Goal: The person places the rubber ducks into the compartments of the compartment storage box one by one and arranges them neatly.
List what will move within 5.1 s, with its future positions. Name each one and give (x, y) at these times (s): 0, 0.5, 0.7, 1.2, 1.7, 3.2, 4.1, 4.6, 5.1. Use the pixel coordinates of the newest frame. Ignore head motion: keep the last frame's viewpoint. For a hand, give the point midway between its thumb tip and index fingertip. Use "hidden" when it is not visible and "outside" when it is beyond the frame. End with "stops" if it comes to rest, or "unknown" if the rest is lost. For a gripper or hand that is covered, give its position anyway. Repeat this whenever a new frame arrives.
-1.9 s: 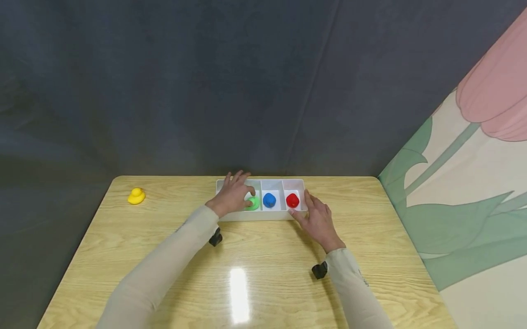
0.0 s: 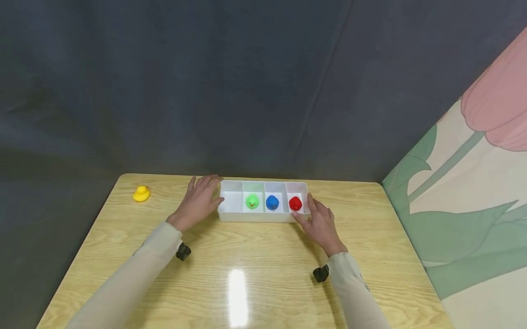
yellow rubber duck: (142, 194) (142, 194) (142, 194) (142, 194) (142, 194) (148, 199) (153, 195) (171, 187) (194, 185)
left hand: (229, 189) (214, 185) (209, 184) (184, 182) (158, 186) (155, 193) (158, 193) (177, 187) (198, 186)

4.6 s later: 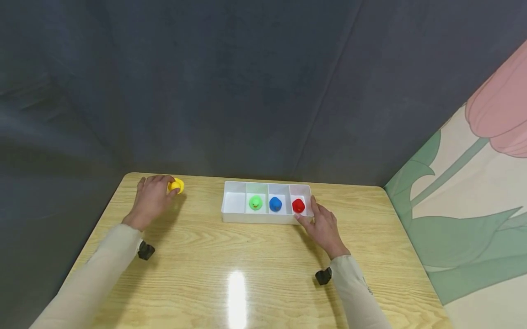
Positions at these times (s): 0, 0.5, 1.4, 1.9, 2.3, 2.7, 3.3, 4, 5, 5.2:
yellow rubber duck: (176, 186) (198, 184) (229, 191) (235, 196) (236, 205) (233, 209) (233, 209) (235, 208) (236, 205) (236, 204)
left hand: (181, 187) (203, 186) (234, 191) (241, 196) (241, 194) (238, 203) (232, 208) (240, 211) (240, 203) (240, 203)

